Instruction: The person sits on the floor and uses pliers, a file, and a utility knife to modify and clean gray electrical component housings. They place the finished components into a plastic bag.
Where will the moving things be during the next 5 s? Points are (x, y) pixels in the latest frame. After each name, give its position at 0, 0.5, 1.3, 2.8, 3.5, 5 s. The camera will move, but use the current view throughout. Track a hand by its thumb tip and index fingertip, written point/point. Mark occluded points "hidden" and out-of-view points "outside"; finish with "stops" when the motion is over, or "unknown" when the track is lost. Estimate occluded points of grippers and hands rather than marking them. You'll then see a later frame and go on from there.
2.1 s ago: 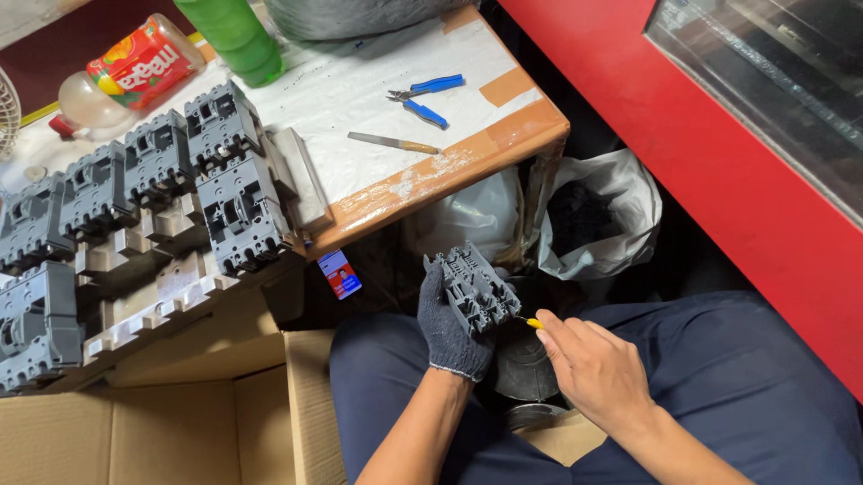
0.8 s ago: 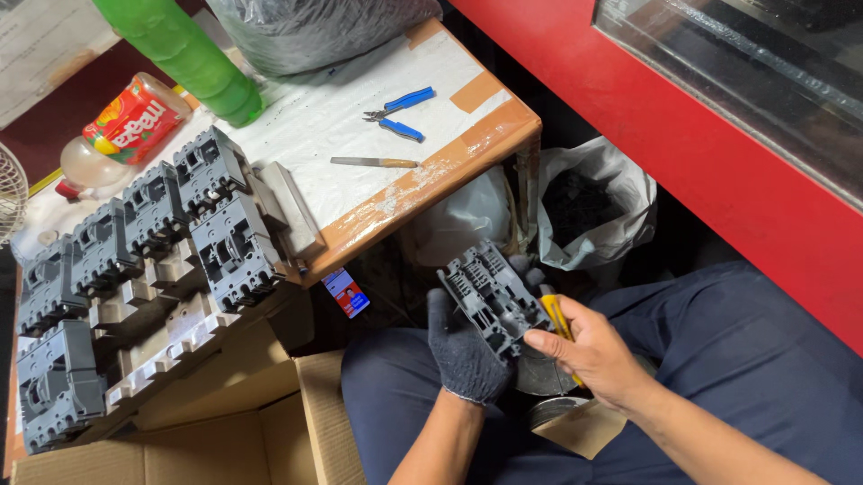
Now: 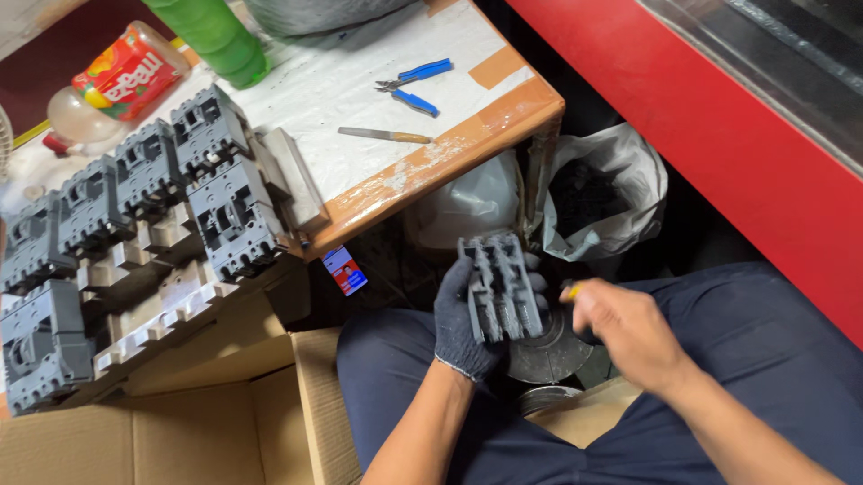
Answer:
gray plastic component housing: (499, 287) (499, 287) (503, 286) (484, 279) (477, 278) (485, 279)
yellow utility knife: (573, 292) (539, 348) (533, 347) (514, 343) (509, 340) (533, 335)
left hand: (465, 259)/(516, 247) (465, 262)/(519, 256) (472, 265)/(519, 254) (466, 259)/(465, 231) (465, 255)/(460, 233) (461, 260)/(488, 243)
right hand: (575, 299)/(565, 305) (528, 345)/(527, 340) (524, 347)/(526, 349) (515, 347)/(526, 360) (509, 344)/(518, 363) (540, 340)/(535, 329)

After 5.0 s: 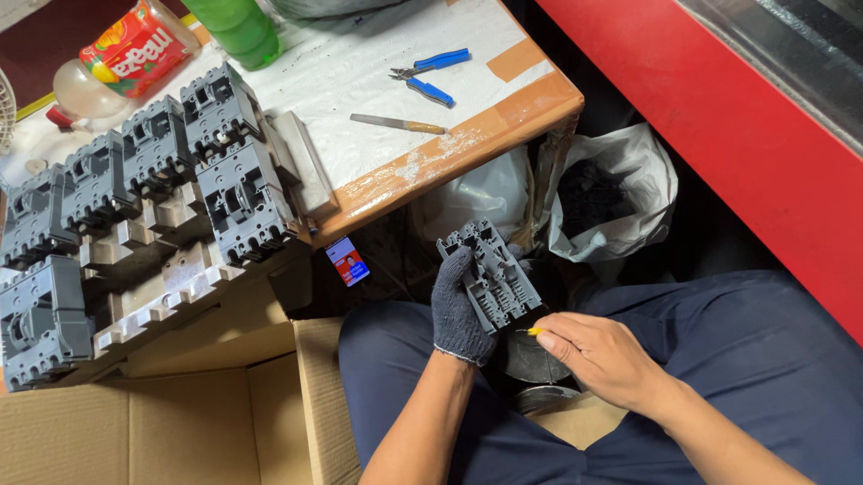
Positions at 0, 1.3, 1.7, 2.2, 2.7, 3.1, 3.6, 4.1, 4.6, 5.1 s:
gray plastic component housing: (491, 275) (495, 277) (501, 276) (509, 286) (508, 283) (520, 283) (531, 282) (531, 291) (516, 293) (529, 296)
yellow utility knife: (538, 333) (567, 325) (581, 314) (571, 337) (577, 326) (555, 321) (548, 311) (543, 317) (583, 306) (560, 342)
left hand: (467, 254)/(495, 238) (472, 256)/(504, 239) (471, 261)/(513, 234) (476, 278)/(516, 227) (485, 276)/(501, 217) (504, 284)/(520, 220) (533, 297)/(534, 232) (527, 295)/(534, 237) (482, 275)/(510, 222) (488, 251)/(535, 249)
right hand: (545, 338)/(539, 326) (548, 331)/(552, 324) (563, 323)/(565, 308) (558, 336)/(552, 305) (575, 340)/(557, 291) (560, 341)/(549, 302) (557, 329)/(564, 325) (549, 336)/(565, 339) (578, 318)/(571, 295) (552, 350)/(548, 317)

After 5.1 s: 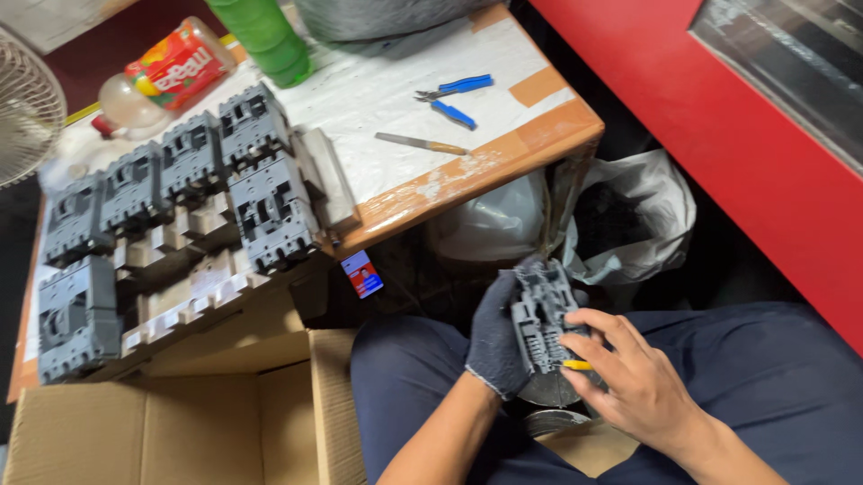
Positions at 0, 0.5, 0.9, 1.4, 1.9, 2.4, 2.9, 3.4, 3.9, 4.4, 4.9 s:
gray plastic component housing: (546, 317) (607, 310) (616, 336) (309, 299) (96, 270) (148, 263) (130, 289) stops
gray plastic component housing: (274, 212) (274, 212) (274, 212) (274, 212) (274, 212) (274, 212) (274, 212) (274, 212) (279, 200) (314, 181) (599, 378)
yellow utility knife: (577, 365) (684, 324) (677, 315) (651, 310) (644, 316) (638, 322) (644, 332) (627, 333) (622, 324) (593, 310) (621, 311)
left hand: (506, 271)/(553, 270) (609, 346)/(566, 268) (623, 382)/(584, 288) (338, 301)/(271, 244) (109, 244)/(27, 218) (159, 236)/(126, 233) (17, 219)/outside (208, 249)/(180, 235) (288, 202)/(218, 186) (353, 223)/(233, 168) (579, 407)/(584, 355)
right hand: (568, 373)/(565, 339) (629, 319)/(639, 311) (637, 314)/(627, 319) (626, 313)/(622, 313) (621, 315)/(620, 314) (609, 320)/(611, 320) (612, 330)/(612, 322) (599, 334)/(595, 323) (600, 334)/(598, 308) (602, 332)/(594, 303) (622, 325)/(619, 302)

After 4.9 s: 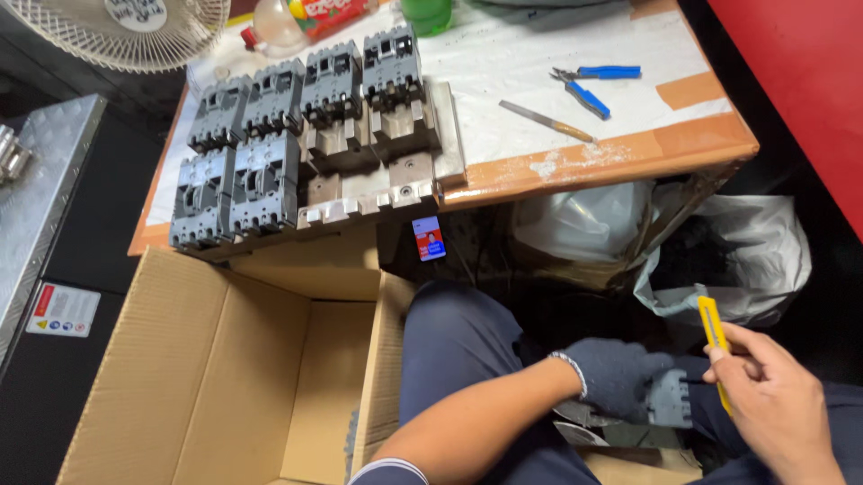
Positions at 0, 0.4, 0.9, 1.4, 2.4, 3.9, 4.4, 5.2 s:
gray plastic component housing: (666, 399) hidden hidden hidden hidden (626, 397) (547, 228) (604, 282)
yellow utility knife: (715, 339) (657, 328) (536, 128) (509, 114) stops
small clear plastic bag: hidden hidden hidden hidden hidden (642, 260) (685, 292) (630, 300)
left hand: (638, 418)/(657, 372) (605, 417)/(604, 386) (601, 394)/(602, 364) (606, 391)/(610, 363) (609, 392)/(619, 366) (606, 361)/(624, 338) (512, 223)/(574, 223) (578, 293)/(607, 266)
right hand: (714, 353)/(716, 329) (679, 354)/(673, 325) (563, 140)/(549, 145) (583, 168)/(562, 171) (543, 224)/(553, 216) (667, 245)/(669, 244) (741, 295)/(726, 283) (644, 322)/(636, 311)

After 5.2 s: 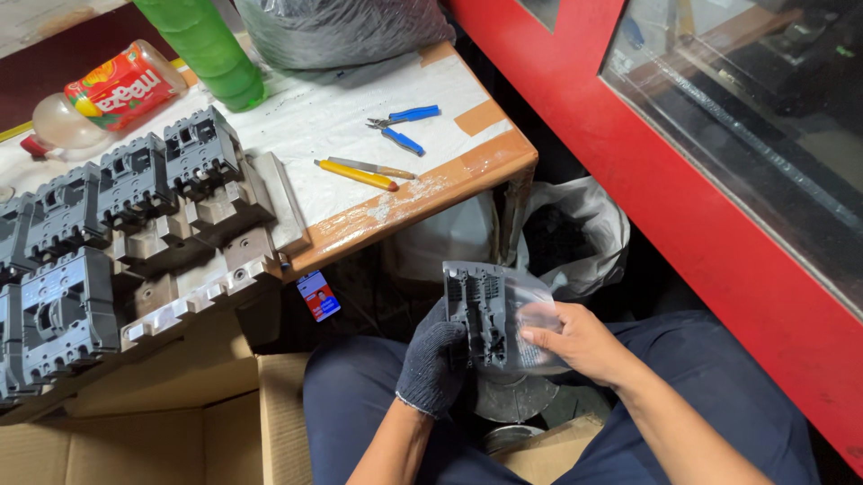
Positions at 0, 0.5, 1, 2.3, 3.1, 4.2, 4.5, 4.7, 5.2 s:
gray plastic component housing: (476, 314) (475, 317) (533, 403) (502, 335) (498, 333) (511, 342) (515, 334) (526, 327) (515, 352)
small clear plastic bag: (506, 317) (532, 321) (549, 297) (539, 269) (507, 280) (511, 331) (517, 332) (523, 327) (508, 352)
left hand: (460, 329)/(478, 295) (458, 321)/(475, 288) (502, 389)/(537, 376) (486, 347)/(484, 301) (483, 333)/(489, 293) (498, 339)/(500, 310) (490, 338)/(489, 306) (483, 327)/(482, 297) (531, 351)/(528, 326)
right hand: (524, 330)/(516, 322) (537, 297)/(529, 294) (583, 268)/(560, 278) (562, 276)/(555, 285) (538, 309)/(560, 285) (526, 322)/(541, 331) (538, 312)/(552, 324) (547, 305)/(558, 318) (525, 349)/(519, 342)

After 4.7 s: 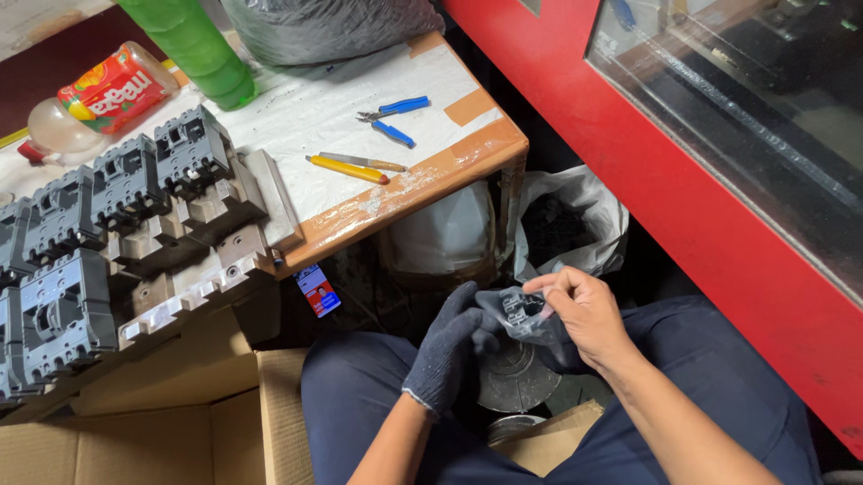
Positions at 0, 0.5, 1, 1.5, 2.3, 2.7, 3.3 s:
gray plastic component housing: (523, 314) (512, 338) (500, 367) (501, 336) (433, 335) (218, 431) hidden
small clear plastic bag: (520, 314) (505, 340) (502, 363) (504, 340) (434, 334) (220, 428) hidden
left hand: (479, 315)/(479, 285) (529, 337)/(525, 313) (460, 302)/(471, 288) (466, 305)/(471, 277) (431, 357)/(414, 308) (228, 434)/(218, 420) (333, 434)/(334, 437)
right hand: (545, 291)/(556, 304) (522, 335)/(516, 329) (507, 309)/(474, 332) (500, 336)/(473, 327) (503, 354)/(500, 304) (512, 306)/(510, 299) (502, 317)/(500, 309)

